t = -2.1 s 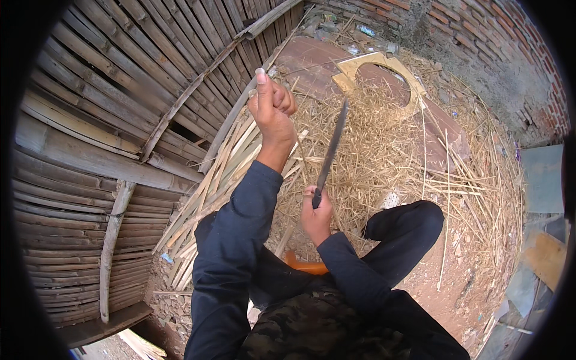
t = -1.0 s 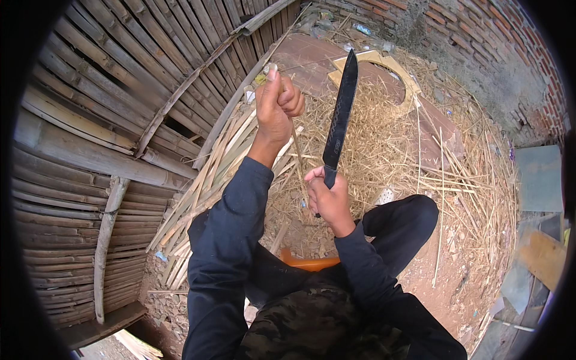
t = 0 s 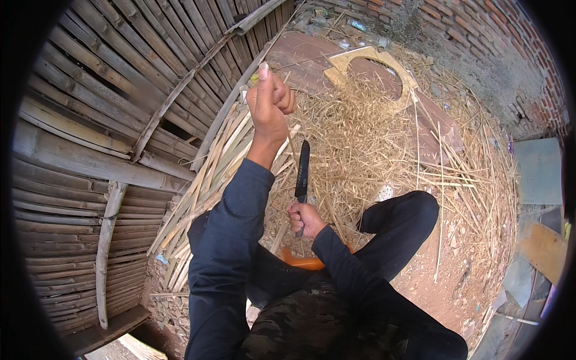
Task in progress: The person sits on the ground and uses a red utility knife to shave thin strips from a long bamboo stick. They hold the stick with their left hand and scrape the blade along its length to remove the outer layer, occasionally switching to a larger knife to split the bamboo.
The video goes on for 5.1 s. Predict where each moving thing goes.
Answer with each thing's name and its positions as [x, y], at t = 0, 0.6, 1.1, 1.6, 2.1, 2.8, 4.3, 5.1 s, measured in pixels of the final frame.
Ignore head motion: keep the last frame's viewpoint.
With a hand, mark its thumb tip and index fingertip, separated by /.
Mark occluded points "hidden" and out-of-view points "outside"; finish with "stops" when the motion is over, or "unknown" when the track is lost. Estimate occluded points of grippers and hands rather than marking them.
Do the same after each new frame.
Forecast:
long bamboo strip: [292, 148] [293, 149] [295, 148] [302, 149] [304, 143] [292, 155] [292, 162] [292, 164]
large black knife: [301, 184] [301, 187] [304, 190] [310, 198] [313, 202] [311, 206] [315, 206] [318, 181]
left hand: [257, 64]/[273, 95] [253, 79]/[271, 109] [251, 71]/[271, 100] [256, 60]/[275, 90] [260, 63]/[277, 93] [247, 66]/[267, 97] [248, 68]/[263, 100] [247, 69]/[265, 106]
right hand: [292, 207]/[290, 210] [289, 206]/[286, 206] [294, 213]/[290, 215] [307, 210]/[308, 213] [311, 214]/[310, 216] [305, 221]/[305, 222] [309, 211]/[311, 214] [310, 202]/[310, 202]

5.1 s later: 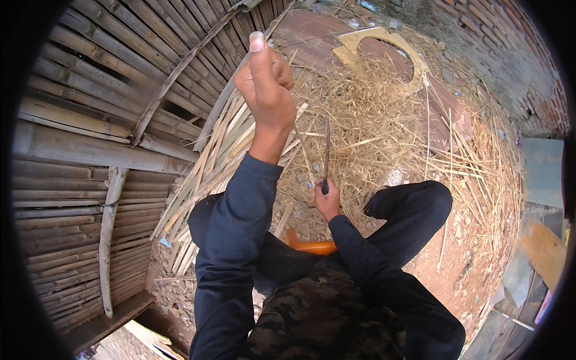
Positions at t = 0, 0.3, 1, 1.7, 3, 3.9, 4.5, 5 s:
long bamboo strip: [301, 146] [297, 126] [289, 122] [283, 111] [288, 109] [295, 117] [296, 122] [301, 116]
large black knife: [326, 162] [318, 196] [312, 144] [297, 134] [307, 179] [295, 134] [310, 176] [315, 180]
left hand: [250, 40]/[270, 81] [223, 26]/[250, 72] [233, 52]/[248, 86] [234, 46]/[247, 79] [224, 36]/[254, 60] [237, 44]/[262, 64] [228, 44]/[251, 62] [230, 43]/[256, 64]
right hand: [317, 184]/[317, 185] [315, 213]/[316, 216] [304, 178]/[304, 181] [295, 166]/[296, 169] [303, 188]/[302, 196] [298, 170]/[294, 183] [307, 179]/[307, 186] [314, 189]/[314, 198]

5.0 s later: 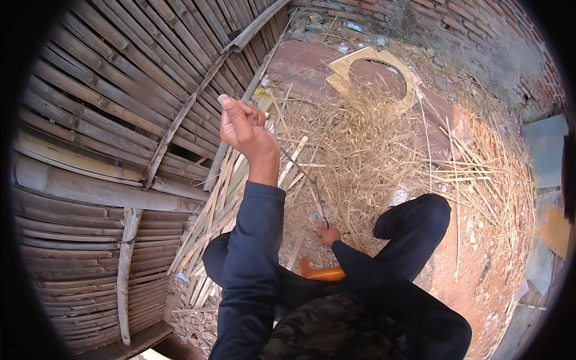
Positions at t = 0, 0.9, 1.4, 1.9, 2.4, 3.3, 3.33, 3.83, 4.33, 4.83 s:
long bamboo strip: [292, 159] [294, 147] [286, 141] [270, 142] [283, 142] [273, 193] [277, 204] [271, 206] [365, 157] [370, 148]
large black knife: [322, 210] [307, 165] [304, 163] [283, 156] [301, 162] [329, 213] [326, 213] [450, 255] [448, 242] [427, 258]
left hand: [220, 100]/[246, 116] [258, 87]/[262, 124] [209, 106]/[233, 131] [196, 120]/[222, 141] [204, 110]/[230, 135] [62, 157]/[98, 214] [40, 198]/[83, 248] [59, 301]/[92, 311] [99, 208]/[126, 229] [129, 182]/[151, 202]
right hand: [322, 218]/[323, 226] [308, 193]/[307, 209] [301, 188]/[296, 203] [282, 186]/[279, 194] [298, 190]/[295, 193] [321, 218]/[327, 224] [322, 218]/[326, 224] [401, 185]/[400, 194] [428, 243]/[428, 247] [388, 269]/[397, 267]

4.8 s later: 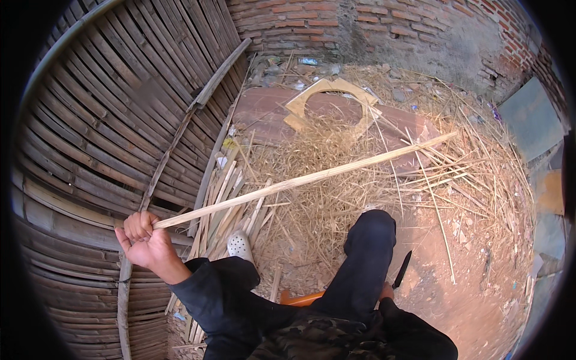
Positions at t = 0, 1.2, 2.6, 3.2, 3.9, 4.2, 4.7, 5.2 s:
long bamboo strip: [301, 180] [281, 162] [255, 187] [248, 191] [250, 186] [252, 188] [256, 192] [276, 204]
large black knife: [401, 272] [384, 292] [384, 292] hidden hidden hidden hidden hidden
red utility knife: hidden [401, 254] [295, 124] [277, 163] [268, 180] [276, 170] [280, 169] [314, 135]
left hand: [115, 224]/[131, 239] [121, 225]/[139, 236] [196, 235]/[194, 209] [253, 192]/[260, 186] [253, 196]/[261, 191] [257, 199]/[265, 193] [258, 210]/[267, 202] [271, 238]/[279, 228]
right hand: [377, 288]/[387, 284] [399, 250]/[397, 253] [276, 139]/[284, 149] [270, 172]/[276, 161] [255, 191]/[278, 179] [265, 174]/[287, 167] [267, 176]/[290, 172] [302, 135]/[319, 136]

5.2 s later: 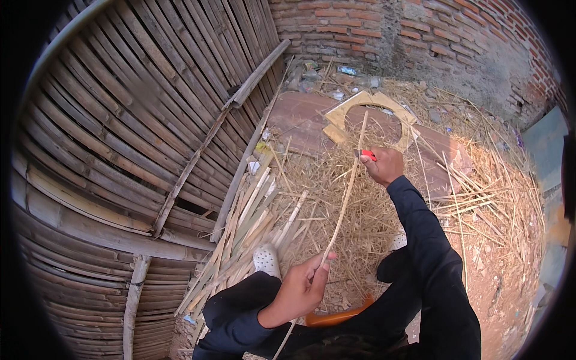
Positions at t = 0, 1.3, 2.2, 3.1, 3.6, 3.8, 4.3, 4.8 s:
long bamboo strip: [337, 230] [306, 221] [320, 230] [354, 253] [301, 230] [306, 229] [310, 226] [319, 235]
red utility knife: [369, 156] [357, 192] [342, 183] [423, 134] [327, 221] [328, 213] [326, 227] [338, 197]
left hand: [330, 268]/[337, 256] [306, 243]/[313, 232] [320, 251]/[325, 236] [323, 295]/[333, 281] [303, 249]/[313, 238] [306, 246]/[319, 240] [305, 245]/[323, 251] [311, 252]/[326, 263]
right hand: [359, 155]/[373, 156] [346, 200]/[360, 194] [328, 194]/[348, 193] [420, 126]/[422, 147] [315, 229]/[336, 223] [315, 224]/[335, 217] [315, 235]/[335, 224] [321, 212]/[337, 206]

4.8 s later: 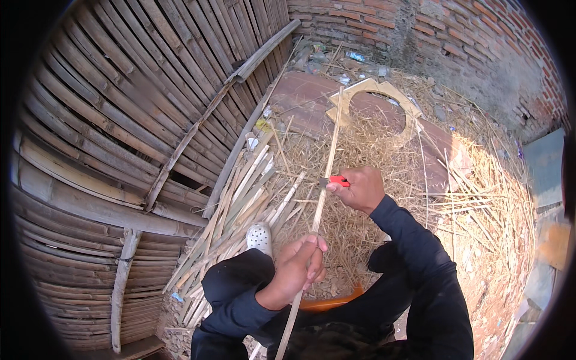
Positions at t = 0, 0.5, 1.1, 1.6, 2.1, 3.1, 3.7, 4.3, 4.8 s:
long bamboo strip: [318, 219] [316, 218] [339, 226] [355, 241] [327, 202] [322, 212] [337, 229] [298, 216] [296, 197]
red utility knife: [339, 181] [340, 174] [377, 135] [429, 134] [346, 203] [346, 165] [389, 133] [379, 145] [333, 197]
left hand: [309, 236]/[323, 249] [310, 239]/[324, 253] [330, 255]/[337, 269] [327, 287]/[336, 299] [322, 221]/[334, 234] [325, 234]/[332, 245] [323, 276]/[326, 284] [295, 247]/[305, 251] [299, 228]/[307, 218]
right hand: [321, 195]/[337, 191] [328, 180]/[344, 179] [366, 138]/[381, 139] [430, 133]/[432, 151] [331, 218]/[351, 204] [332, 170]/[354, 170] [380, 130]/[390, 138] [374, 144]/[383, 161] [314, 211]/[342, 202]

